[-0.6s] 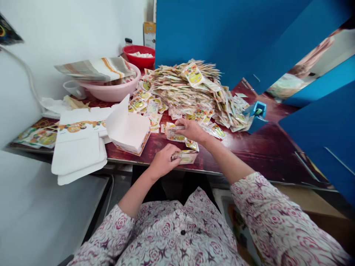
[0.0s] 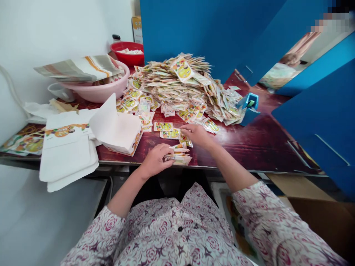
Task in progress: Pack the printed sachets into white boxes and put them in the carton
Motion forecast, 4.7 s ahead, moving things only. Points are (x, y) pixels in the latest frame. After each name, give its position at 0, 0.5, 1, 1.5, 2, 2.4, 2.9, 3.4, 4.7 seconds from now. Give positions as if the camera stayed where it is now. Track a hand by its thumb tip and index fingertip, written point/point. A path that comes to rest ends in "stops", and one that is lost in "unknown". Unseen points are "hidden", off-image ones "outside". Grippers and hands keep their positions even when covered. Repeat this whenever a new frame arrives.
printed sachet: hidden hidden (197, 119) (182, 146) (184, 149) (186, 152) (185, 151) (190, 143) hidden
left hand: (172, 159)/(174, 156) (173, 160)/(175, 152) (172, 160)/(177, 150) (172, 161)/(178, 152) (173, 162)/(180, 152) (172, 162)/(180, 153) (173, 161)/(181, 149) (174, 161)/(179, 152) (173, 160)/(176, 147)
right hand: (179, 133)/(177, 134) (190, 128)/(191, 126) (198, 124)/(198, 122) (188, 148)/(189, 150) (186, 151)/(184, 154) (186, 151)/(187, 160) (185, 153)/(181, 152) (188, 144)/(186, 133) (211, 127)/(209, 124)

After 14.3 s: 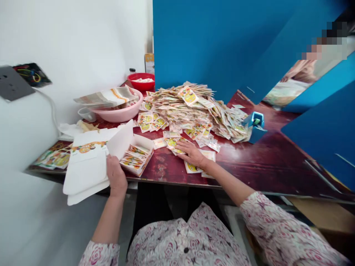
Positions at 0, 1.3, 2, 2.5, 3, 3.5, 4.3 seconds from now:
printed sachet: hidden hidden (210, 173) (210, 173) (210, 173) (206, 164) hidden
left hand: (113, 157)/(115, 150) (183, 174)/(185, 175) (181, 176)/(182, 176) (182, 178)/(183, 176) (184, 179)/(188, 181) (183, 177)/(184, 174) (181, 177)/(181, 174)
right hand: (178, 154)/(174, 148) (195, 156)/(193, 157) (200, 157)/(201, 157) (203, 164)/(203, 157) (192, 162)/(194, 172) (208, 160)/(205, 151) (195, 144)/(195, 142)

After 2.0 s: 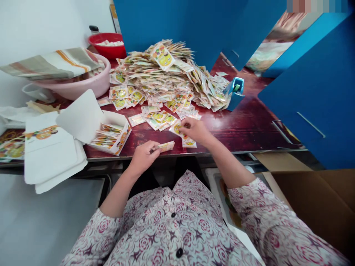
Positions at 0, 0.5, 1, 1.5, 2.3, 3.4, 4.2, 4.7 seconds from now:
stack of printed sachets: (164, 148) (165, 148) (168, 147) (166, 148) (165, 147) (164, 145) (160, 141) (162, 142)
printed sachet: (189, 142) (189, 142) (189, 142) (186, 135) hidden hidden hidden hidden
left hand: (160, 149)/(161, 149) (161, 150)/(162, 149) (162, 151)/(166, 152) (161, 149)/(162, 147) (160, 149)/(160, 147) (159, 149)/(160, 136) (157, 145)/(155, 127) (157, 145)/(157, 132)
right hand: (179, 129)/(180, 129) (183, 135)/(184, 129) (170, 134)/(173, 144) (187, 131)/(185, 123) (174, 117)/(175, 115) (156, 119)/(162, 115) (156, 132)/(159, 141) (156, 125)/(160, 120)

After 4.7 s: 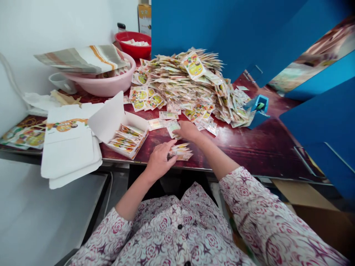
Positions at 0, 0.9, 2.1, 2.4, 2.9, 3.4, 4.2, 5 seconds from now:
left hand: (174, 155)/(177, 141) (175, 155)/(167, 129) (178, 157)/(178, 148) (178, 158)/(176, 141) (177, 158)/(179, 148) (176, 157)/(177, 144) (177, 157)/(178, 142) (178, 158)/(177, 141)
right hand: (173, 131)/(177, 127) (176, 141)/(171, 139) (213, 133)/(211, 130) (215, 131)/(210, 128) (184, 134)/(177, 135) (188, 130)/(185, 133) (213, 115)/(208, 111) (195, 122)/(191, 117)

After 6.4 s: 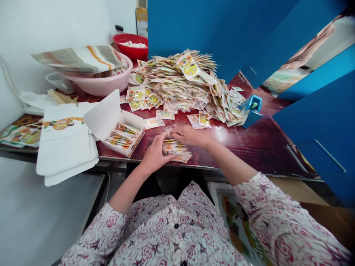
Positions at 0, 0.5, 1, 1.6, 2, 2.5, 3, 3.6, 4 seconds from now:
white printed box with lid: (123, 134) (123, 134) (133, 135) (143, 137) (144, 135) (164, 133) (166, 134) (172, 145) (172, 148)
stack of printed sachets: (176, 150) (169, 148) (156, 117) (143, 131) (145, 131) (155, 132) (167, 133) hidden hidden
right hand: (172, 135)/(169, 139) (172, 156)/(166, 140) (148, 132)/(148, 113) (137, 141)/(140, 121) (139, 133)/(141, 134) unknown

